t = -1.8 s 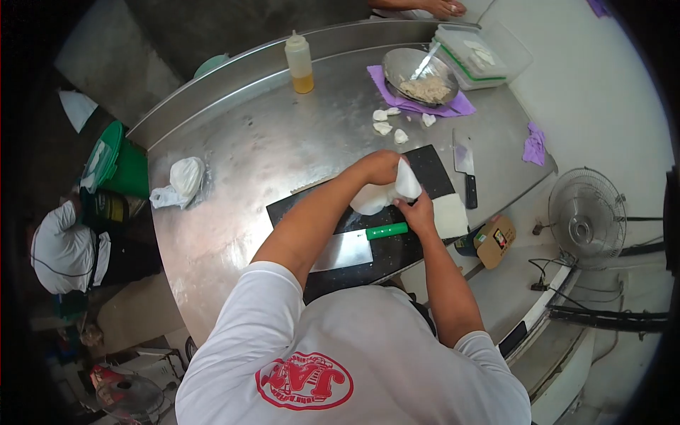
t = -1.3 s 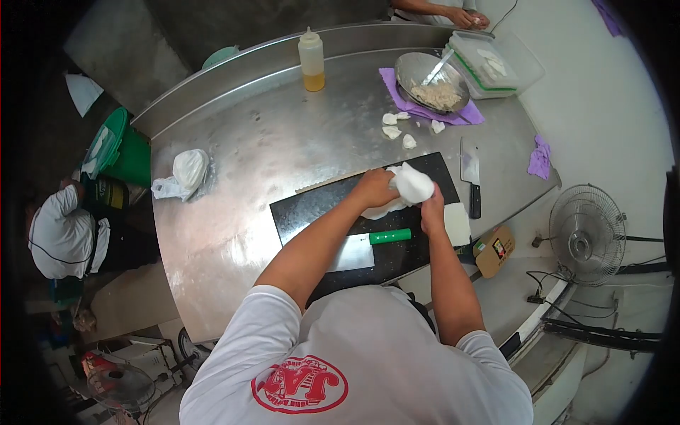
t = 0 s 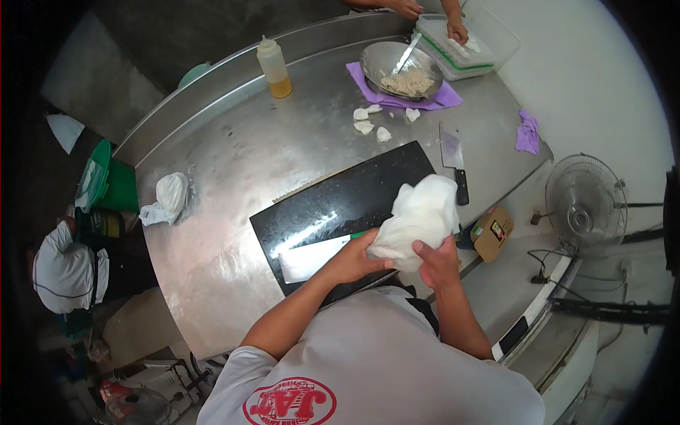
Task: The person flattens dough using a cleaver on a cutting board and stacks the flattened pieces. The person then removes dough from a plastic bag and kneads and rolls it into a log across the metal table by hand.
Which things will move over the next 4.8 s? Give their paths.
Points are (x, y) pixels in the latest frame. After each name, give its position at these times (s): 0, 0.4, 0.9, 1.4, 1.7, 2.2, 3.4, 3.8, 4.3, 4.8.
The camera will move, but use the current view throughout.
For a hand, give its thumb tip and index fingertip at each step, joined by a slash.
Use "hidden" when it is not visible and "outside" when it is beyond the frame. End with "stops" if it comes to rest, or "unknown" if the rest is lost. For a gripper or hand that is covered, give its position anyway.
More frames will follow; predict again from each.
stack of flattened white dough wrappers: (418, 221) (431, 207) (506, 51) (477, 48) (477, 48) hidden hidden hidden hidden hidden
left hand: (393, 262)/(393, 233) (423, 232)/(412, 215) (397, 228)/(390, 222) (378, 250)/(372, 243) (367, 261)/(368, 251) (236, 329)/(243, 327) (230, 385)/(236, 382) (201, 372)/(206, 370) (194, 356)/(192, 351) (185, 355)/(198, 362)
right hand: (415, 242)/(424, 209) (438, 206)/(445, 180) (519, 41)/(516, 39) (446, 154)/(444, 150) (389, 198)/(385, 192) (244, 344)/(241, 338) (192, 196)/(202, 194) (211, 236)/(216, 233) (193, 357)/(193, 357) (198, 367)/(198, 363)

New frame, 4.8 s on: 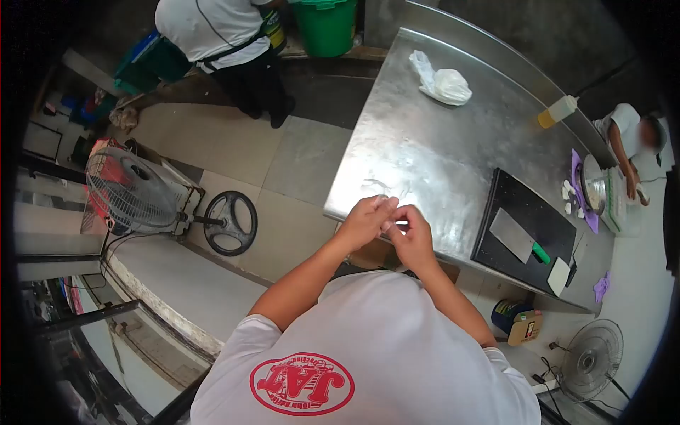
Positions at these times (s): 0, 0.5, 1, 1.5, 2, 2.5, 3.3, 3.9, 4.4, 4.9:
white plastic bag: (444, 83) (444, 83) (444, 83) (444, 83) (444, 83) (444, 83) (466, 159) (497, 199) (513, 167) (494, 192)
left hand: (393, 200)/(389, 218) (473, 237)/(468, 223) (487, 236)/(508, 210) (464, 189)/(489, 184) (461, 139)/(464, 135) (430, 102)/(421, 81) (469, 214)/(473, 209) (508, 157)/(505, 160) (543, 98)/(529, 49) (477, 112)/(485, 50)
right hand: (388, 222)/(395, 219) (499, 248)/(494, 253) (487, 234)/(483, 227) (441, 168)/(441, 157) (491, 138)/(480, 137) (519, 171)/(500, 162) (483, 191)/(476, 181) (532, 218)/(527, 208) (558, 198)/(555, 194) (541, 226)/(539, 232)

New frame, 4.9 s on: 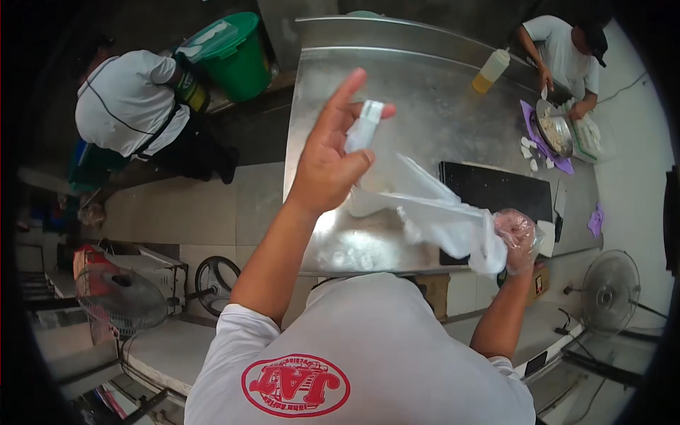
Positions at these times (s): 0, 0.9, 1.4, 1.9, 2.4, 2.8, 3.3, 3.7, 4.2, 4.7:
white plastic bag: (430, 210) (384, 228) (384, 210) (424, 226) (286, 188) (300, 198) (355, 236) (394, 270) (463, 313) (431, 319)
lump of white dough: (368, 198) hidden hidden (397, 209) (426, 211) (395, 185) stops
left hand: (365, 156)/(352, 72) (405, 293)/(467, 264) (328, 205)/(328, 204) (336, 186)/(336, 173) (204, 178)/(206, 176) (288, 201)/(286, 192) (332, 252)/(331, 212) (397, 269)/(394, 232) (483, 305)/(472, 280) (437, 298)/(417, 256)
right hand: (497, 223)/(497, 228) (366, 251)/(364, 230) (345, 213)/(347, 195) (373, 223)/(371, 203) (429, 197)/(434, 182) (377, 183)/(392, 156) (390, 226)/(394, 214) (405, 258)/(401, 248) (467, 331)/(452, 275) (428, 341)/(416, 286)

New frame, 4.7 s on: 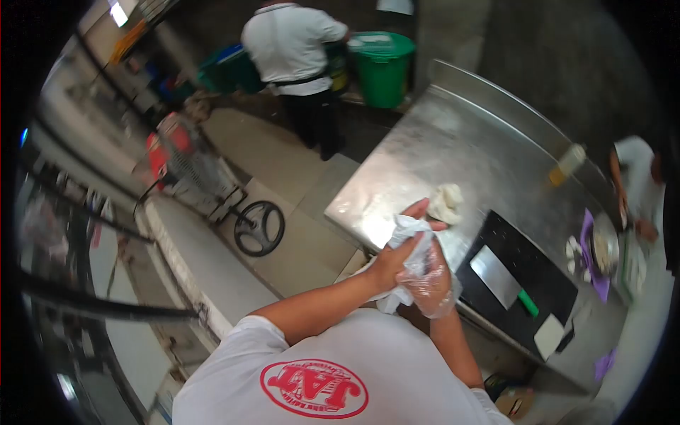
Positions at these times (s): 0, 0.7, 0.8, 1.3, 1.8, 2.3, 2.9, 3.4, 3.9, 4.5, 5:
white plastic bag: (409, 258) (345, 232) (331, 230) (352, 209) (345, 240) (352, 205) (396, 251) (428, 238) (540, 150) stops
lump of white dough: (445, 204) (445, 204) (445, 204) (445, 204) (445, 204) (445, 204) (445, 204) (445, 204) (437, 198) (421, 197) (434, 201)
left hand: (423, 236)/(425, 203) (292, 182)/(301, 194) (254, 167)/(269, 190) (293, 181)/(296, 195) (296, 207)/(302, 189) (304, 212)/(302, 183) (367, 228)/(376, 213) (401, 193)/(402, 177) (414, 187)/(416, 185) (446, 200)/(448, 196) (443, 184)/(437, 188)
right hand: (395, 275)/(413, 230) (312, 206)/(318, 198) (292, 204)/(299, 194) (296, 195)/(304, 193) (299, 215)/(296, 208) (315, 190)/(316, 193) (371, 225)/(372, 233) (451, 214)/(450, 210) (425, 198)/(443, 187) (421, 199)/(434, 193) (420, 198)/(432, 190)

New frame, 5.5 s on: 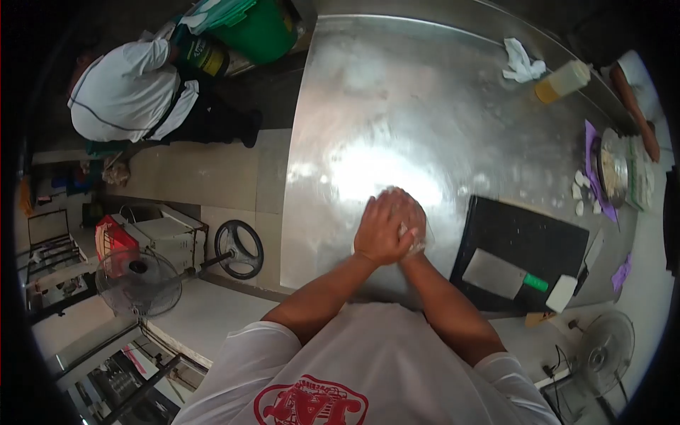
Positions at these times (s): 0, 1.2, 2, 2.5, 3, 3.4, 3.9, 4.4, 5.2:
lump of white dough: (390, 231) (376, 229) (373, 260) (388, 242) (365, 258) (372, 236) (382, 248) (370, 245) (355, 262)
left hand: (412, 230)/(405, 200) (409, 247)/(408, 222) (399, 278)/(398, 252) (428, 243)/(428, 213) (376, 265)/(377, 249) (408, 248)/(411, 233) (386, 253)/(375, 226) (411, 250)/(413, 229) (371, 275)/(371, 258)
right hand: (385, 213)/(393, 195) (371, 223)/(377, 213) (371, 248)/(378, 238) (403, 214)/(412, 205) (348, 255)/(358, 243) (369, 227)/(378, 215) (375, 241)/(384, 236) (380, 233)/(388, 219) (343, 255)/(352, 242)

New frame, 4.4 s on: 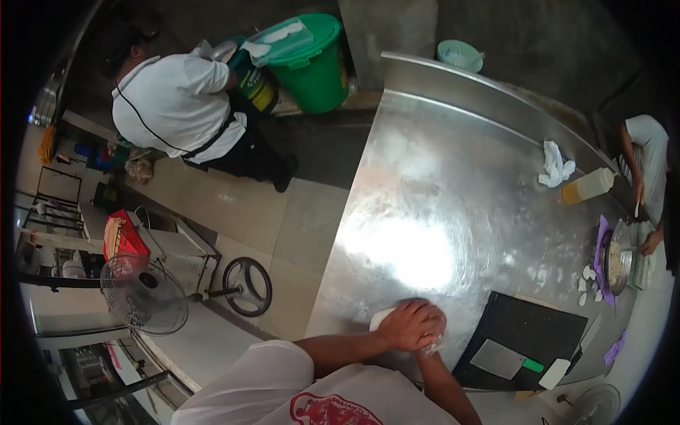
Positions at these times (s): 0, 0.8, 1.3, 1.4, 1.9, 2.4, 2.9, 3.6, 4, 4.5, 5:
lump of white dough: (395, 325) (379, 339) (397, 323) (398, 323) (374, 358) (387, 335) (373, 356) outside outside outside (385, 363)
left hand: (434, 336)/(438, 318) (396, 354)/(398, 339) (436, 340)/(438, 324) (437, 334)/(440, 313) (390, 371)/(392, 345) (421, 339)/(422, 316) (353, 353)/(349, 335) outside outside outside (384, 367)/(385, 354)
right hand: (405, 315)/(415, 303) (368, 329)/(379, 319) (399, 308)/(408, 296) (401, 308)/(410, 296) (367, 346)/(375, 336) (393, 316)/(398, 312) (365, 359)/(378, 347) outside outside outside (382, 367)/(398, 359)

